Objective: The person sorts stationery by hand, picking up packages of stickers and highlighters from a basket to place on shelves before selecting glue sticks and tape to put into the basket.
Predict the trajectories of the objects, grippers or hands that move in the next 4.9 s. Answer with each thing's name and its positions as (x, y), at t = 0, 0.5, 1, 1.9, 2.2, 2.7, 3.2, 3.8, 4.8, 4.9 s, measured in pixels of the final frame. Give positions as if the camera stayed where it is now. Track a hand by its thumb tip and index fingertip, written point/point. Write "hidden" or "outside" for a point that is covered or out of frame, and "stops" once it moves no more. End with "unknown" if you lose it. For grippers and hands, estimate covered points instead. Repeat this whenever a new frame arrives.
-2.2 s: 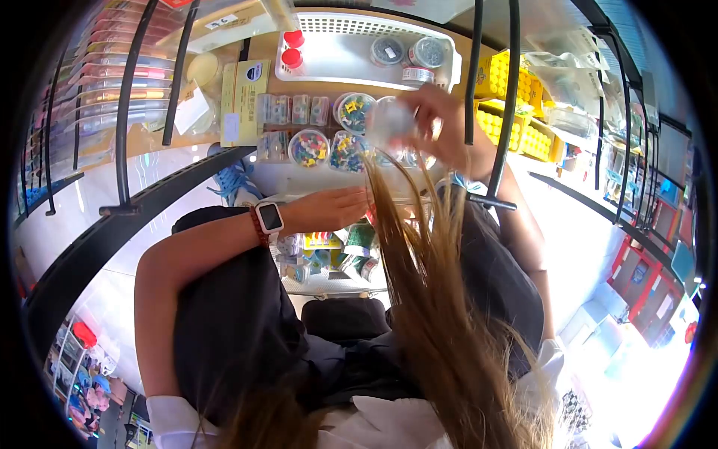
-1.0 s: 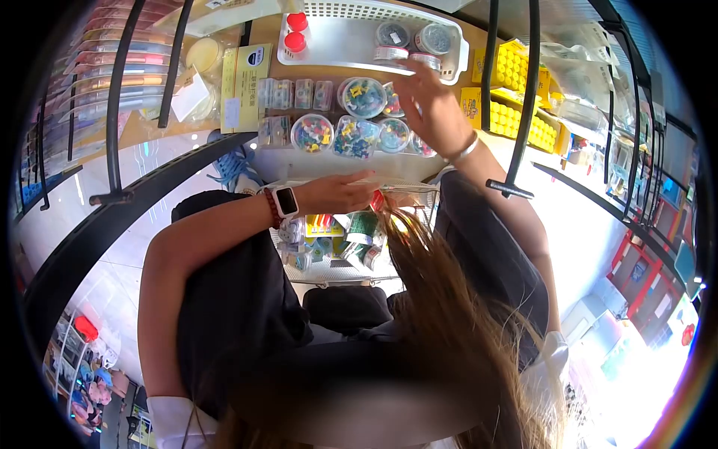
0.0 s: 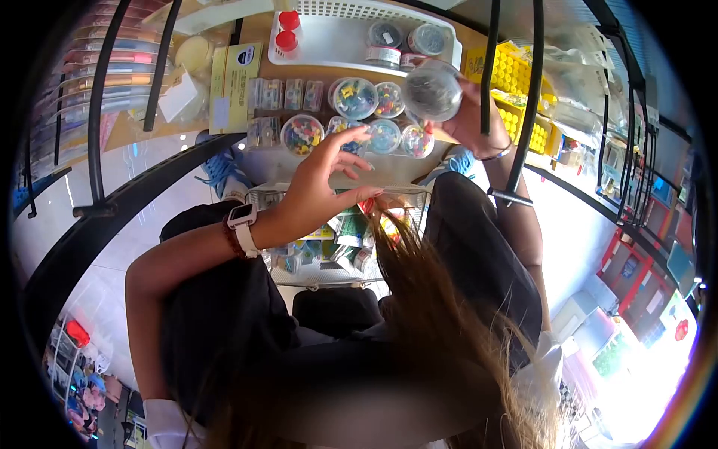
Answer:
clear round jar of metal pins: (432, 92) (396, 26) (387, 31) hidden hidden (392, 29) stops
clear round jar of metal pins: hidden hidden hidden hidden hidden hidden (355, 129) (337, 105) hidden hidden
green packet with white header: (352, 227) (352, 227) (352, 227) (347, 241) (350, 226) stops
left hand: (374, 191)/(366, 134) (354, 231)/(359, 218) (348, 221)/(353, 212) (325, 223)/(331, 222) (320, 219)/(325, 215) (332, 227)/(331, 220) (360, 157)/(363, 124) (345, 132)/(337, 103) unknown
right hand: (467, 85)/(423, 68) (398, 22)/(412, 20) (392, 15)/(403, 11) (369, 255)/(366, 250) (358, 265)/(350, 263) (362, 255)/(351, 250) (390, 146)/(377, 117) (346, 117)/(337, 66) unknown

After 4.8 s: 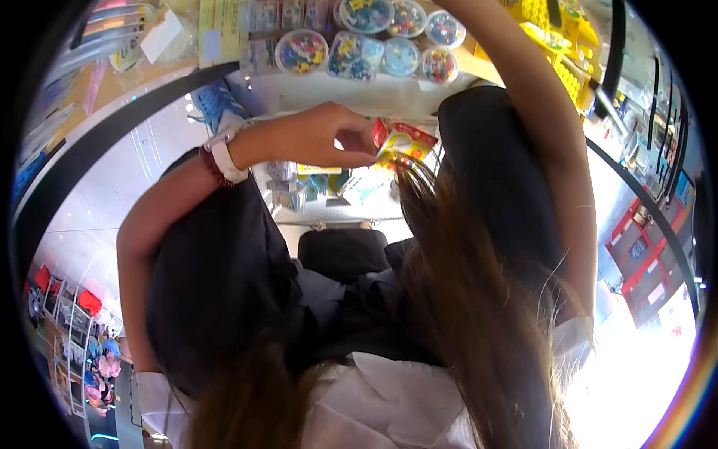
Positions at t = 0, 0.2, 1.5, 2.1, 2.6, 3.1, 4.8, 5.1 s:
clear round jar of metal pins: hidden hidden hidden (364, 197) outside outside hidden hidden
green packet with white header: (361, 151) (361, 151) (355, 147) (352, 133) (353, 133) (353, 136) (354, 150) (354, 150)

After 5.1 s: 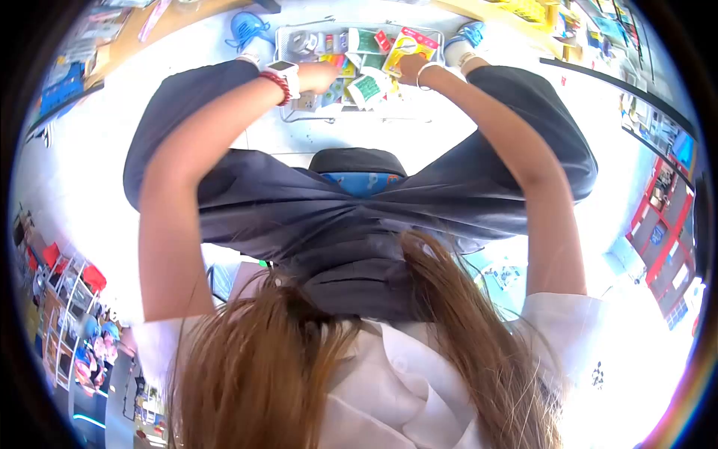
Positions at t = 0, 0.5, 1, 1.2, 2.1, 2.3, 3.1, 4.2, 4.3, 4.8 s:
clear round jar of metal pins: (303, 44) (303, 44) (298, 42) (301, 41) hidden hidden outside outside outside outside
green packet with white header: (366, 89) (366, 83) (376, 64) stops
left hand: (318, 82)/(322, 80) (326, 95)/(321, 80) (313, 46)/(301, 44) (311, 45)/(301, 37) (317, 38)/(302, 34) (316, 40)/(303, 35) (333, 1)/outside (339, 41)/(337, 29) (341, 43)/(339, 30) (338, 46)/(341, 35)
right hand: (397, 76)/(402, 68) (346, 87)/(387, 78) (367, 99)/(386, 84) (378, 104)/(388, 92) (356, 110)/(361, 87) (352, 106)/(355, 84) outside outside outside outside

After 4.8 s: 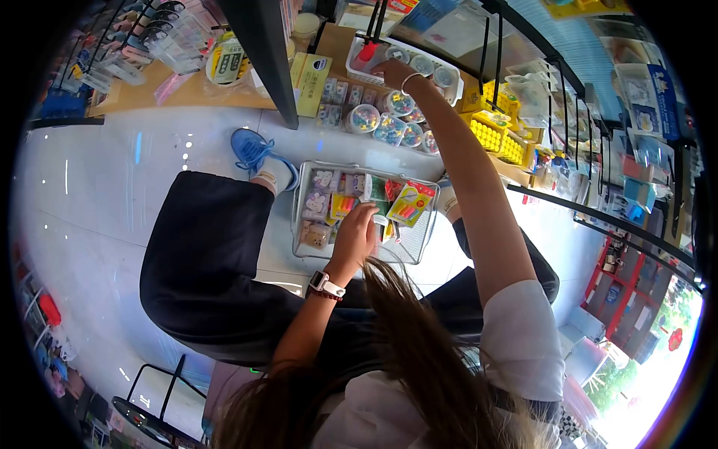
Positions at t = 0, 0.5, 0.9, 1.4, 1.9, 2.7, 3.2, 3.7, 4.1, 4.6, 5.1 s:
small red-capped bottle: (369, 47) (369, 47) (369, 47) (370, 45) (383, 50) (381, 48) stops
small red-capped bottle: (365, 56) (365, 56) (365, 56) (365, 56) (365, 56) (365, 56) (364, 56) (381, 59) stops
left hand: (372, 217)/(376, 206) (369, 214)/(372, 205) (369, 214)/(371, 205) (367, 215)/(369, 205) (367, 215)/(369, 205) (367, 215)/(369, 205) (368, 218)/(370, 210) (371, 222)/(373, 213) (370, 225)/(371, 218) (369, 229)/(370, 222) (366, 229)/(368, 223)
right hand: (387, 69)/(370, 69) (396, 71)/(388, 74) (367, 41)/(371, 33) (367, 41)/(369, 37) (377, 53)/(379, 46) (376, 47)/(382, 38) (358, 59)/(362, 47) (374, 57)/(378, 49) (371, 55)/(376, 45) (380, 54)/(390, 47) (377, 39)/(378, 35)

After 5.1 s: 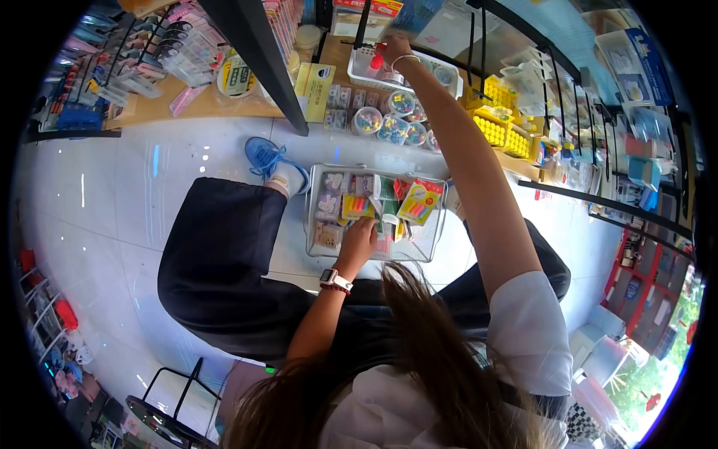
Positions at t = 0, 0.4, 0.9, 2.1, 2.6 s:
green packet with white header: (385, 187) (385, 187) (385, 187) (386, 216) (401, 225)
green packet with white header: (390, 209) (390, 209) (390, 209) (373, 235) (380, 234)
left hand: (374, 226)/(376, 220) (376, 226)/(378, 218) (347, 209)/(344, 199) (369, 241)/(364, 239) (364, 224)/(366, 219)
right hand: (374, 45)/(375, 41) (375, 45)/(377, 42) (410, 114)/(410, 98) (374, 235)/(386, 229) (401, 235)/(417, 229)

